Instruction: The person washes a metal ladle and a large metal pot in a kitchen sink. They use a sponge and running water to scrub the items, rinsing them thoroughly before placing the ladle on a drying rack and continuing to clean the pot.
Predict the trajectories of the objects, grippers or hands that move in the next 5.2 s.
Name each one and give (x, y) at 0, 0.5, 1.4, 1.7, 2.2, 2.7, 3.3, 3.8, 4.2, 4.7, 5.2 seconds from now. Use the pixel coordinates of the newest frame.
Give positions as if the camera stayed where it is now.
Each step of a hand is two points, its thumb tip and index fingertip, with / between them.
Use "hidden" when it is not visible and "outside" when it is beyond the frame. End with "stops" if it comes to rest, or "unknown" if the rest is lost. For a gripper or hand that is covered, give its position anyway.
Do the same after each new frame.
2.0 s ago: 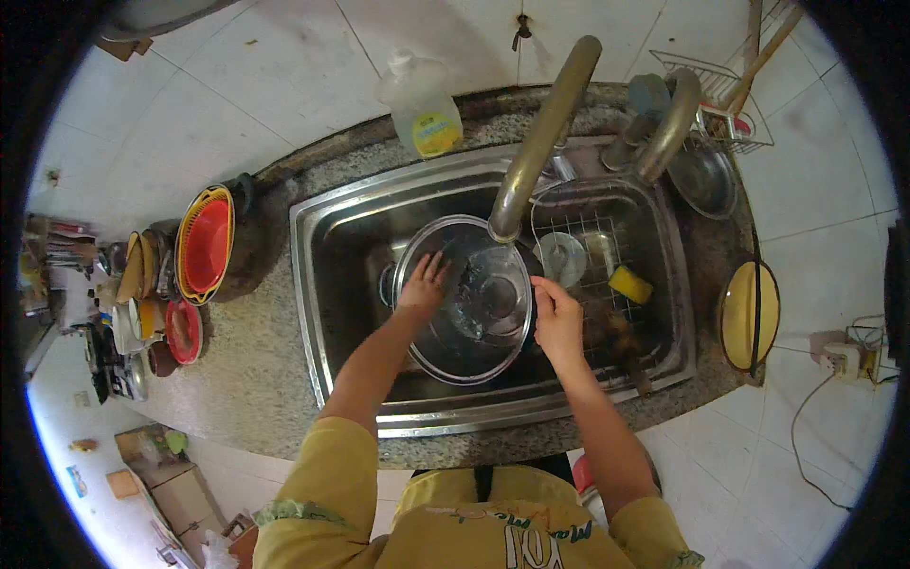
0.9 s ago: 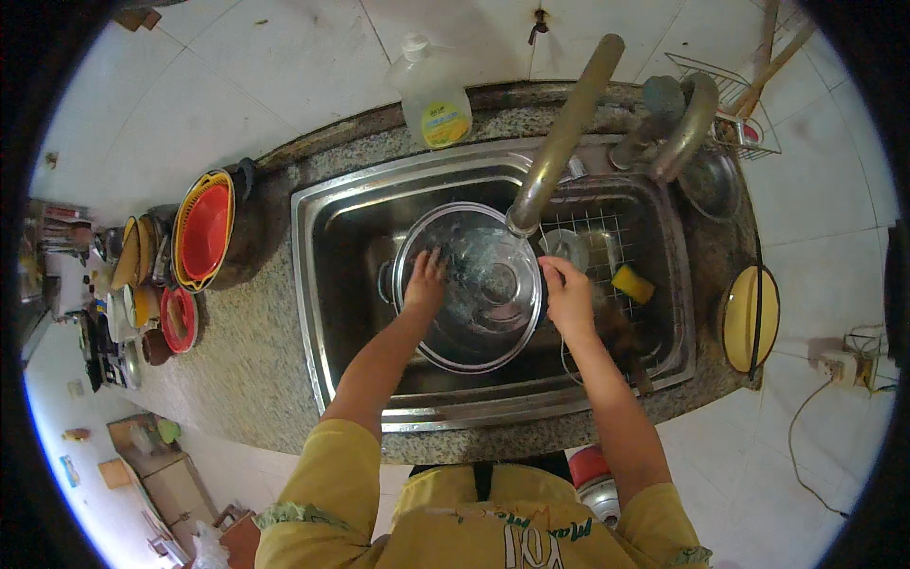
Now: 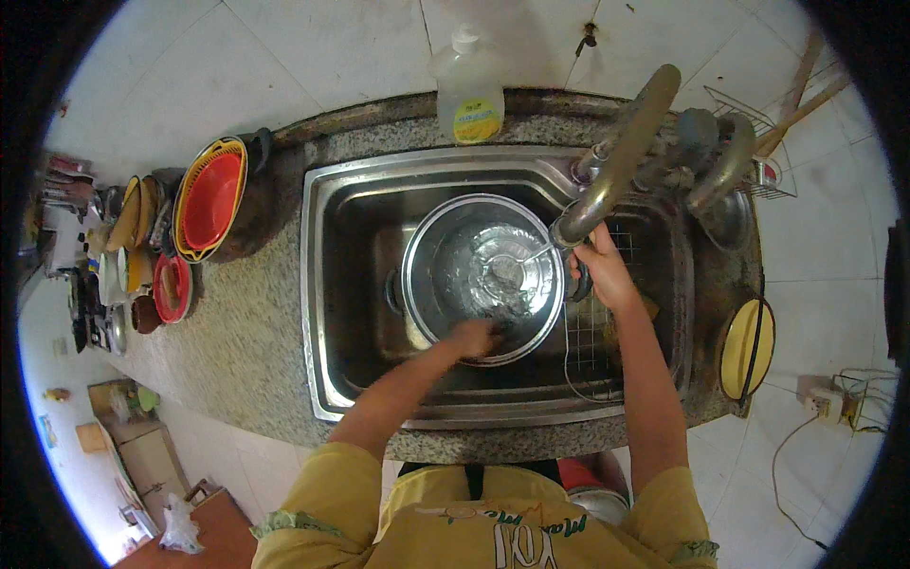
large metal pot: (483, 279) (468, 291) (460, 302) (460, 303) (457, 303) (459, 304) (448, 302) (448, 303) (448, 301) (452, 301) (443, 303)
steel wool scrubber: (500, 331) (510, 316) (493, 345) (455, 361) (485, 337) (476, 362) (421, 261) (431, 264) (438, 267) (422, 341) (406, 298)
left hand: (502, 339)/(501, 325) (512, 337)/(513, 327) (481, 350)/(481, 345) (454, 363)/(453, 353) (480, 356)/(485, 333) (480, 374)/(491, 350) (406, 292)/(424, 279) (506, 362)/(510, 346) (438, 299)/(447, 276) (413, 366)/(429, 347) (400, 327)/(408, 318)
right hand: (571, 237)/(586, 199) (545, 275)/(541, 276) (531, 300)/(532, 301) (530, 305)/(531, 306) (525, 306)/(528, 307) (528, 305)/(531, 307) (507, 301)/(512, 300) (512, 303)/(516, 304) (510, 299)/(513, 303) (516, 296)/(519, 299) (502, 291)/(507, 292)

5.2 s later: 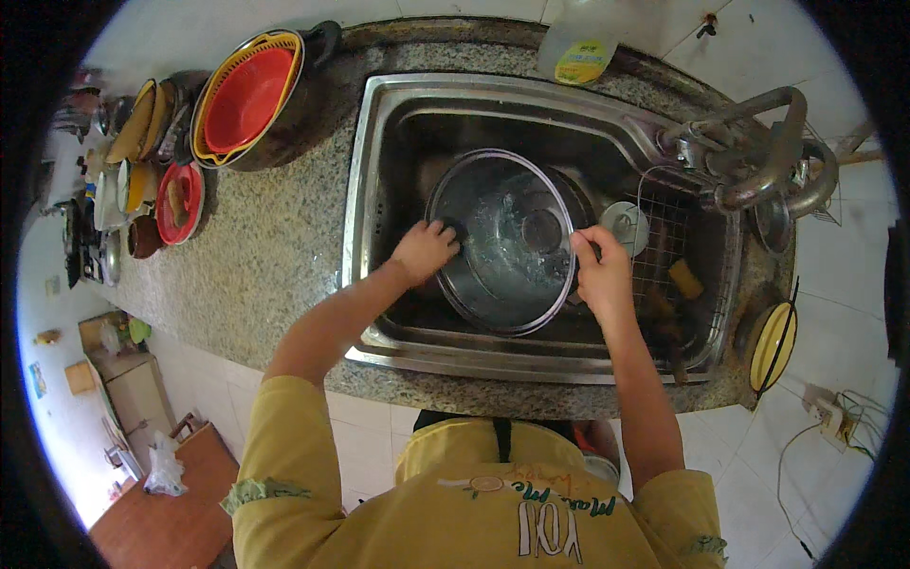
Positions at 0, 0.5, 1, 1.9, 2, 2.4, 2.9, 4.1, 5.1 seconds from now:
large metal pot: (502, 242) (510, 241) (517, 242) (519, 235) (520, 233) (515, 230) stops
steel wool scrubber: (452, 232) (507, 299) (563, 277) (504, 225) (519, 261) (507, 229) (521, 205) (569, 245) (543, 196)
left hand: (441, 262)/(451, 253) (499, 308)/(510, 289) (549, 290)/(545, 276) (529, 246)/(509, 225) (537, 274)/(511, 264) (521, 252)/(509, 230) (525, 243)/(535, 202) (552, 267)/(574, 237) (539, 191)/(542, 183)
right hand: (576, 239)/(577, 242) (593, 243)/(592, 249) (600, 251)/(600, 257) (603, 241)/(600, 248) (604, 236)/(601, 242) (596, 230)/(598, 235) (595, 229)/(597, 236) (591, 226)/(592, 235) (589, 226)/(590, 233)

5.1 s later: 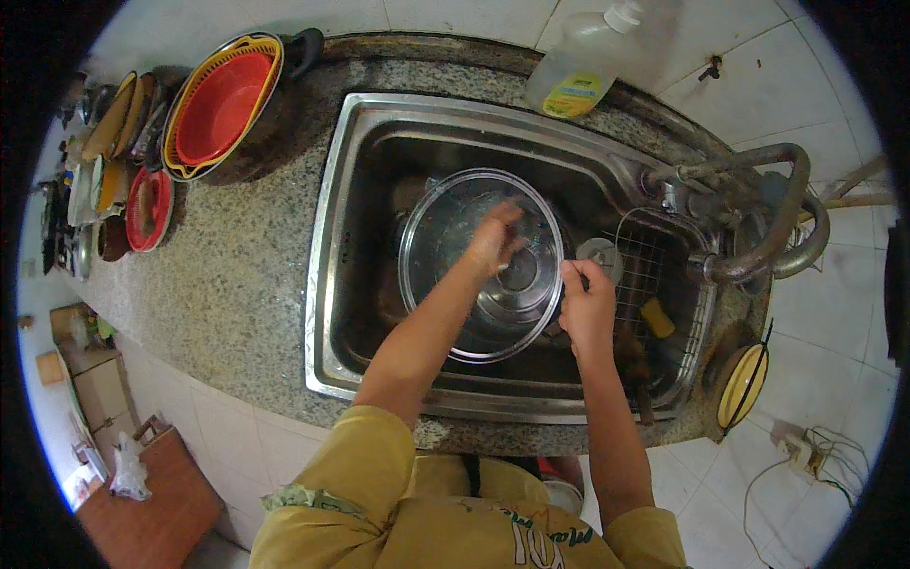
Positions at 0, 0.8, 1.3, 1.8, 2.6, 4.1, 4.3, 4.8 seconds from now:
steel wool scrubber: (518, 228) hidden hidden (484, 291) hidden (519, 241) (534, 243) (499, 170)
left hand: (514, 223)/(518, 214) (525, 294)/(532, 288) (525, 294)/(530, 301) (474, 310)/(476, 296) (522, 313)/(522, 309) (528, 252)/(521, 233) (523, 274)/(539, 243) (490, 210)/(503, 185)
right hand: (564, 266)/(564, 272) (555, 266)/(555, 270) (556, 267)/(557, 271) (554, 266)/(555, 269) (556, 266)/(557, 269) (548, 264)/(545, 264) (548, 265)/(545, 266) (543, 256)/(542, 257)

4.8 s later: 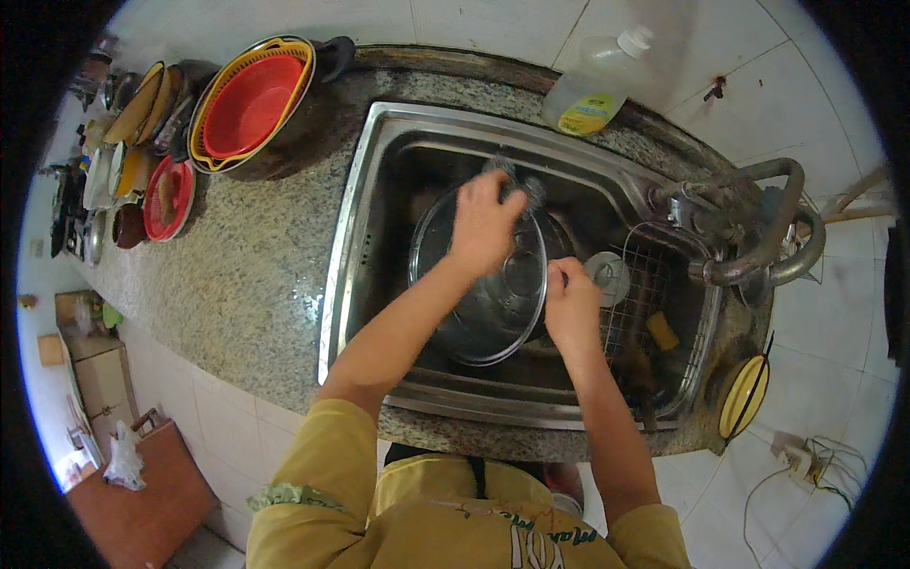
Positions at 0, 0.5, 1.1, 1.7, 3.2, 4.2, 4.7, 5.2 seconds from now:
steel wool scrubber: (515, 182) (425, 191) (450, 191) (482, 199) (492, 313) (503, 330) (500, 317) (485, 225)
left hand: (505, 220)/(518, 197) (428, 214)/(428, 192) (461, 227)/(466, 200) (482, 201)/(480, 179) (484, 325)/(497, 307) (500, 341)/(515, 315) (485, 334)/(501, 320) (473, 199)/(477, 199)

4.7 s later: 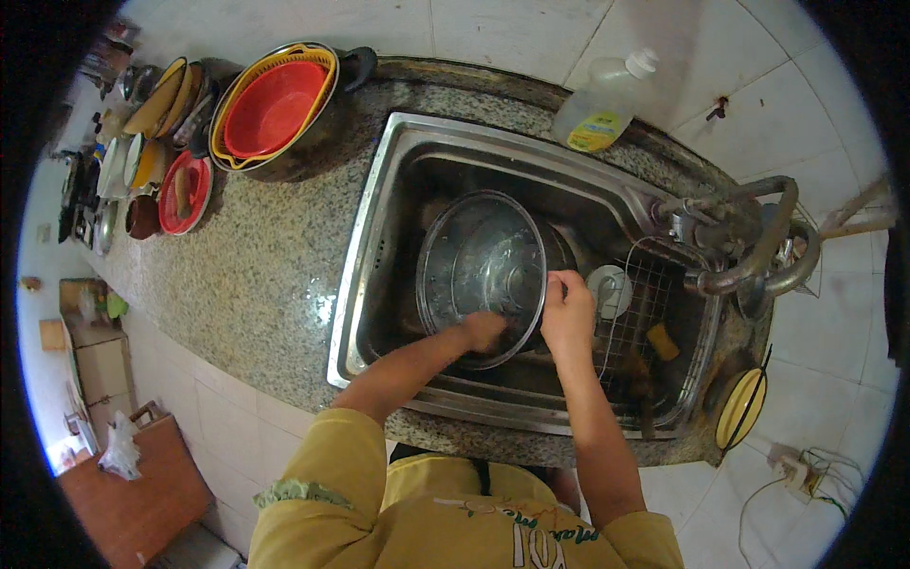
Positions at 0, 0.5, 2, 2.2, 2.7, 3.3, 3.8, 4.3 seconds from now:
steel wool scrubber: (505, 326) (494, 236) (516, 324) (488, 335) (499, 313) (482, 275) (468, 243) hidden
left hand: (490, 342)/(506, 329) (484, 210)/(487, 210) (521, 337)/(542, 313) (471, 345)/(491, 333) (488, 339)/(500, 324) (531, 333)/(530, 322) (460, 265)/(468, 257) (520, 329)/(535, 312)

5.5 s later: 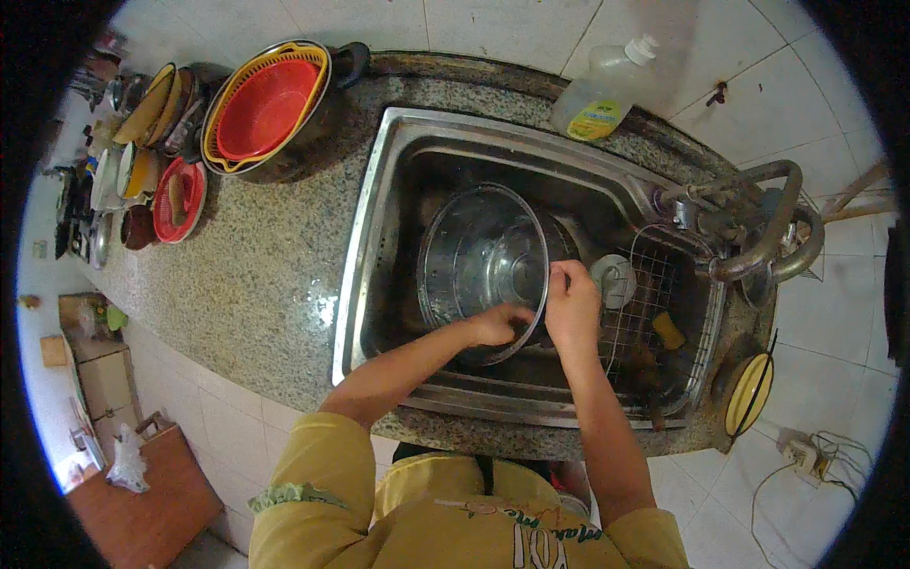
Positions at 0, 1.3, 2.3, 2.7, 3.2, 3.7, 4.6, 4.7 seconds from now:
steel wool scrubber: (518, 323) (471, 251) (478, 323) (482, 364) (474, 280) (478, 273) (524, 322) (523, 315)
left hand: (511, 339)/(535, 322) (478, 242)/(482, 244) (532, 317)/(544, 292) (467, 376)/(487, 361) (483, 306)/(488, 293) (484, 288)/(477, 275) (516, 341)/(535, 330) (529, 336)/(546, 318)

